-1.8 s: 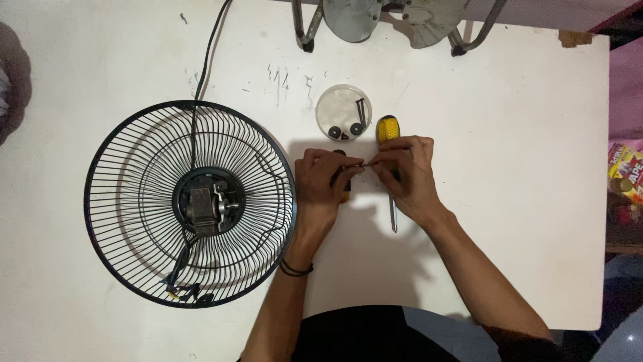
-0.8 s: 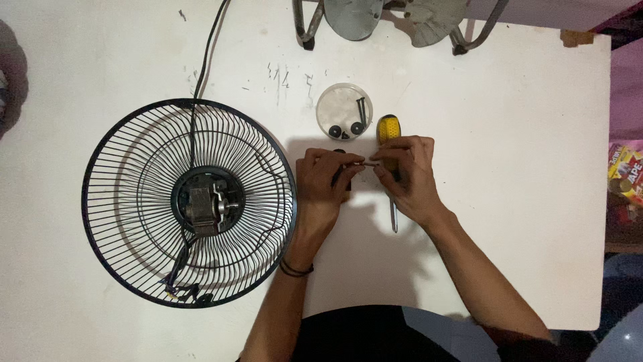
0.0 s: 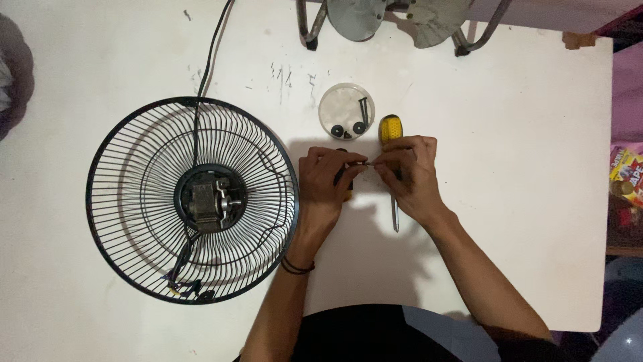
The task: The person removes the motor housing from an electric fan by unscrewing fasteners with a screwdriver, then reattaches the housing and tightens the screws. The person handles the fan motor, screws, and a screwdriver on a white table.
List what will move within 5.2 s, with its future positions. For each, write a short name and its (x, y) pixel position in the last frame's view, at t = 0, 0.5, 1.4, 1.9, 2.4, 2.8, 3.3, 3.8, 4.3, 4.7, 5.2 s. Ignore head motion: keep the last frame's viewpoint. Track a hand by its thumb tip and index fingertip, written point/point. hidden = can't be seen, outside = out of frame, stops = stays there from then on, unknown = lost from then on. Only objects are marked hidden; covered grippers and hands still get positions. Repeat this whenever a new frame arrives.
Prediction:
long thin metal screw: (369, 163) (370, 163) (376, 182) (333, 210) (263, 229) (232, 249) (217, 254) (209, 263) (209, 263) (205, 258) (204, 260)
small metal nut: (364, 163) (364, 164) hidden hidden hidden hidden hidden (198, 264) (201, 265) (197, 261) (192, 260)
left hand: (364, 170)/(362, 161) (364, 170)/(361, 160) (370, 192)/(360, 185) (327, 227)/(312, 213) (250, 251)/(239, 234) (224, 271)/(203, 251) (203, 272)/(192, 252) (198, 277)/(189, 258) (200, 277)/(194, 259) (192, 274)/(191, 256) (189, 271)/(185, 252)
right hand: (374, 169)/(377, 163) (377, 167)/(383, 160) (391, 181)/(389, 173) (351, 213)/(349, 196) (285, 230)/(279, 218) (256, 249)/(248, 231) (238, 254)/(231, 239) (224, 268)/(216, 251) (221, 270)/(213, 255) (220, 262)/(215, 251) (219, 262)/(214, 249)

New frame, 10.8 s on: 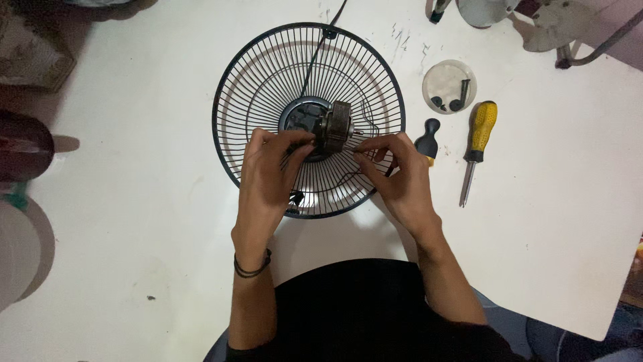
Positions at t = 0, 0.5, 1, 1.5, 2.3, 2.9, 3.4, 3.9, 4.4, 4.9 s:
right hand: (356, 163)/(361, 149) (352, 158)/(359, 144) (353, 156)/(359, 147) (350, 158)/(354, 147) stops

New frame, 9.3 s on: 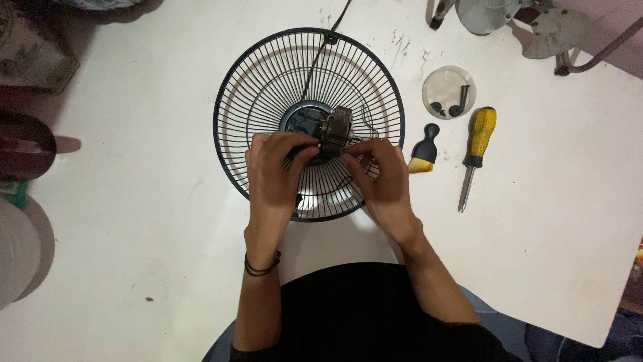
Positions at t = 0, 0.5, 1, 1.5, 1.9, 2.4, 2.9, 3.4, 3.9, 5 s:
yellow and black screwdriver: (475, 152) (475, 152) (475, 152) (475, 152) (475, 152) (475, 152) (475, 152) (475, 152) (475, 152) (491, 150)
left hand: (315, 149)/(313, 141) (314, 145)/(310, 139) (312, 145)/(312, 141) (315, 149)/(312, 144) (317, 150)/(313, 141) (313, 149)/(310, 140) (311, 148)/(307, 139) (349, 151)/(355, 141) (467, 198)/(479, 187) (486, 201)/(494, 189)
right hand: (344, 159)/(350, 152) (344, 159)/(349, 152) (344, 159)/(349, 152) (343, 159)/(348, 151) (344, 159)/(348, 151) (343, 156)/(349, 149) (347, 155)/(351, 146) (373, 162)/(372, 151) (496, 149)/(504, 134) (507, 151)/(559, 123)

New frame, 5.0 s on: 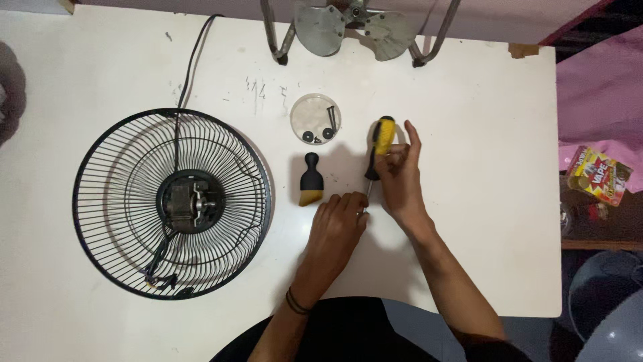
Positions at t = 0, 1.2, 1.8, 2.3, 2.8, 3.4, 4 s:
yellow and black screwdriver: (377, 161) (342, 187) (335, 188) (314, 194) stops
left hand: (364, 218)/(364, 206) (267, 223)/(254, 209) (167, 234)/(163, 225) (197, 232)/(171, 218) (199, 235)/(175, 217) (207, 229)/(178, 220) (206, 225)/(176, 214)
right hand: (380, 161)/(409, 124) (349, 198)/(353, 174) (332, 204)/(342, 186) (311, 211)/(318, 193) (308, 210)/(317, 192) (313, 211)/(324, 195) (310, 215)/(319, 197)

